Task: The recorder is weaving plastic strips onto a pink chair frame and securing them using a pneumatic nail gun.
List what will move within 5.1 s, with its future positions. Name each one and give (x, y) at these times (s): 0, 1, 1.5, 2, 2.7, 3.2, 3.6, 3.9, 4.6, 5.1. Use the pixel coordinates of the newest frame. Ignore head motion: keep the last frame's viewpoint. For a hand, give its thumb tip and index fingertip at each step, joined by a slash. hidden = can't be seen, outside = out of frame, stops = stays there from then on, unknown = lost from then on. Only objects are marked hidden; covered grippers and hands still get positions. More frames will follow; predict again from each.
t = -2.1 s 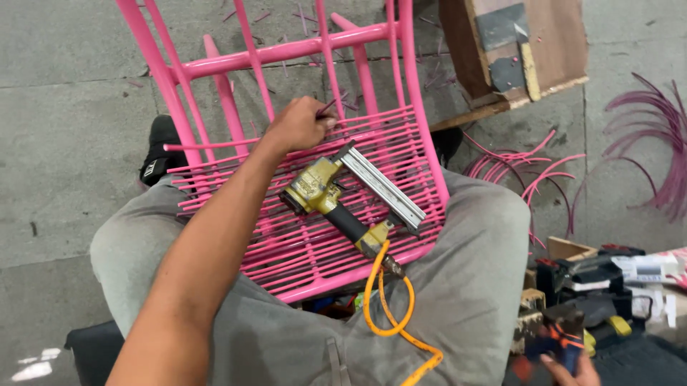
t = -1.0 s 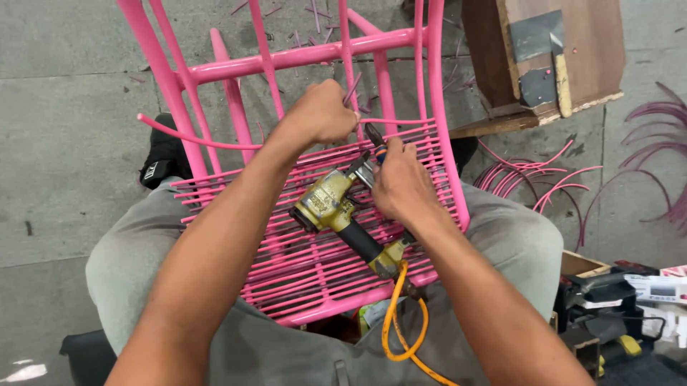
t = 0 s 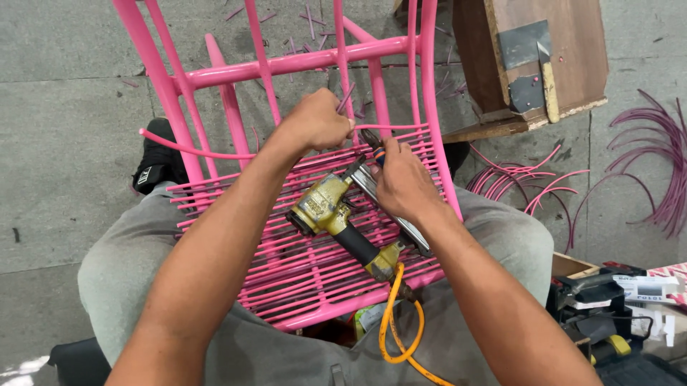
blue and orange cutting pliers: (379, 154) (392, 105) (379, 103) (376, 106) (374, 103) (377, 172) (371, 175) (462, 109) (583, 72) (578, 80)
pink plastic strip: (288, 148) (298, 135) (306, 138) (312, 141) (313, 139) (304, 149) (307, 150) (311, 144) (309, 138) (315, 143)
left hand: (347, 126)/(341, 134) (344, 132)/(345, 127) (348, 132)/(348, 126) (346, 130)/(348, 127) (349, 127)/(346, 128) (349, 131)/(348, 143) (349, 131)/(345, 141) (349, 132)/(343, 139) (343, 111)/(341, 112) (355, 135)/(348, 130)
right hand: (374, 169)/(385, 142) (388, 125)/(393, 94) (363, 129)/(384, 100) (363, 127)/(379, 102) (362, 122)/(376, 104) (379, 144)/(357, 161) (352, 154)/(354, 173) (459, 63)/(442, 81) (564, 79)/(589, 57) (366, 140)/(362, 131)

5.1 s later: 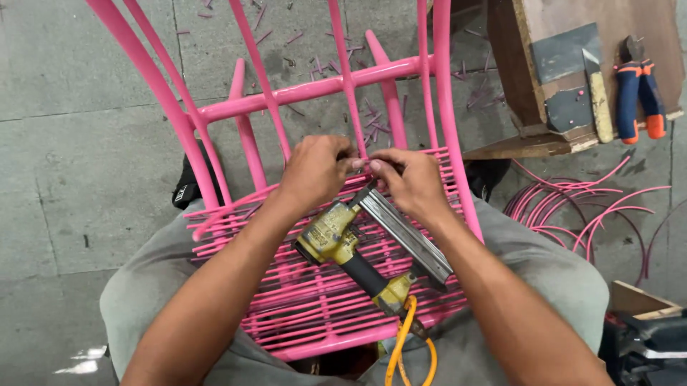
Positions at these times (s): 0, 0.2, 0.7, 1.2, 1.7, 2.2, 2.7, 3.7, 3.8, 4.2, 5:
yellow pneumatic nail gun: (350, 251) (350, 251) (350, 251) (350, 251) (350, 251) (350, 251) (350, 251) (423, 267) (460, 254) (398, 206) (378, 200)
left hand: (361, 163)/(354, 157) (360, 162)/(353, 156) (355, 166)/(349, 166) (352, 171)/(349, 170) (350, 171)/(349, 166) (351, 168)/(349, 165) (352, 168)/(347, 163) (349, 171)/(344, 168) (350, 172)/(344, 167) (344, 176)/(338, 169) (340, 176)/(331, 167)
right hand: (374, 166)/(371, 156) (373, 164)/(374, 163) (368, 164)/(372, 163) (372, 163)/(370, 156) (401, 157)/(400, 145) (324, 288)/(332, 231) (382, 160)/(378, 153) (411, 294)/(426, 255) (435, 275)/(449, 271) (414, 182)/(393, 217) (393, 171)/(376, 206)

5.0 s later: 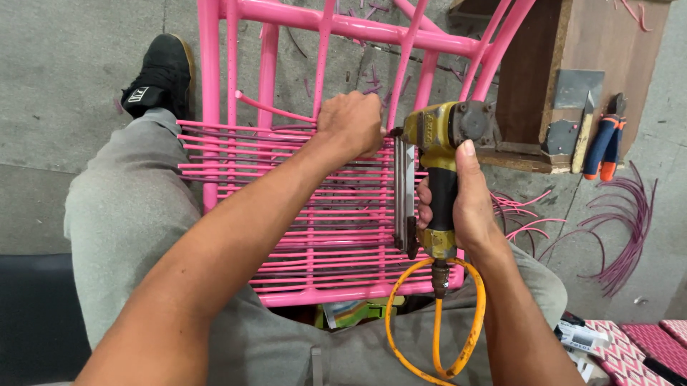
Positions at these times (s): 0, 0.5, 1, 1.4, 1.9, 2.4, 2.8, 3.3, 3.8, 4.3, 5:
pink chair frame: (346, 142) (348, 141) (350, 136) (371, 142) (362, 142) (357, 139) (356, 139) (359, 133) (365, 137) (354, 137) (345, 134)
yellow pneumatic nail gun: (440, 167) (435, 166) (437, 178) (515, 225) (426, 197) (356, 164) (353, 160) (349, 160) (410, 216) (370, 214) (284, 177)
pink plastic strip: (346, 127) (348, 125) (349, 121) (356, 127) (328, 126) (318, 128) (319, 127) (322, 120) (299, 122) (258, 122) (252, 121)
left hand: (374, 134)/(366, 122) (371, 131)/(366, 119) (371, 122)/(369, 114) (359, 131)/(350, 123) (322, 125)/(318, 120) (311, 122)/(311, 117) (311, 121)/(312, 115) (313, 117)/(312, 116) (277, 111)/(275, 108) (227, 122)/(227, 103) (226, 120)/(228, 104)
right hand: (472, 144)/(425, 172) (459, 143)/(421, 179) (463, 158)/(428, 184) (562, 223)/(495, 246) (465, 182)/(417, 225) (395, 139)/(357, 176) (389, 136)/(358, 189) (371, 140)/(350, 172) (444, 204)/(409, 227) (403, 200)/(370, 214) (318, 150)/(298, 190)

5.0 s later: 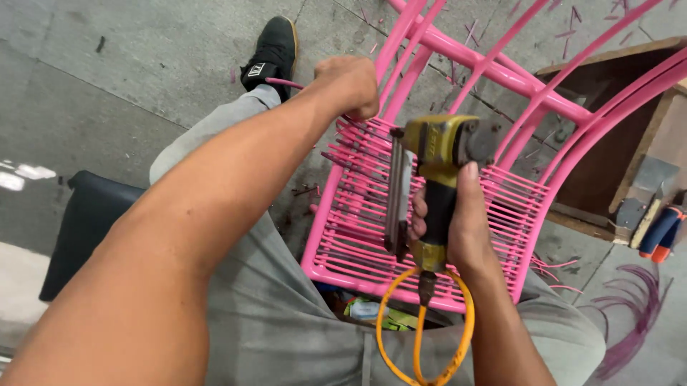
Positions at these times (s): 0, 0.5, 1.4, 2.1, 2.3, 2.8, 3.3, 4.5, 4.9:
pink chair frame: (456, 155) (445, 154) (448, 152) (446, 148) (443, 144) (445, 140) (463, 155) (490, 157) (478, 151)
yellow pneumatic nail gun: (437, 179) (427, 156) (427, 155) (423, 154) (422, 153) (417, 147) (447, 235) (421, 227) (421, 227)
blue and orange cutting pliers: (664, 227) (664, 227) (664, 227) (664, 227) (664, 227) (664, 227) (664, 227) outside outside
pink plastic strip: (372, 118) (370, 119) (373, 120) (376, 117) (374, 115) (371, 109) (358, 111) (402, 113) (393, 107)
left hand: (353, 110)/(355, 96) (356, 112)/(358, 95) (359, 113)/(360, 92) (359, 110)/(363, 91) (362, 113)/(365, 91) (355, 108)/(360, 92) (327, 93)/(329, 76) (391, 103)/(385, 99) (388, 98)/(374, 94)
right hand: (475, 165)/(425, 193) (454, 131)/(407, 163) (448, 127)/(403, 159) (436, 128)/(395, 159) (429, 125)/(397, 168) (424, 121)/(392, 158) (434, 267)/(445, 219) (679, 213)/outside (686, 201)/outside

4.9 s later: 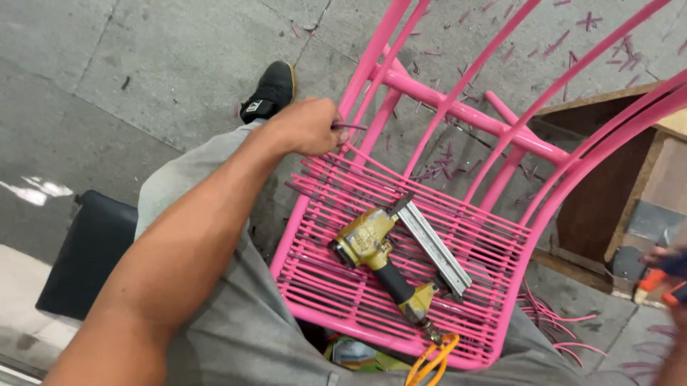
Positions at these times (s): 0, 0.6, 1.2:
pink chair frame: (429, 193) (410, 194) (405, 188)
blue and orange cutting pliers: (666, 273) (354, 182) (364, 187)
left hand: (345, 139)/(335, 135) (361, 136)/(352, 120) (372, 128)/(358, 119)
right hand: (660, 259)/(665, 250) (363, 211)/(370, 208) (365, 186)/(376, 169)

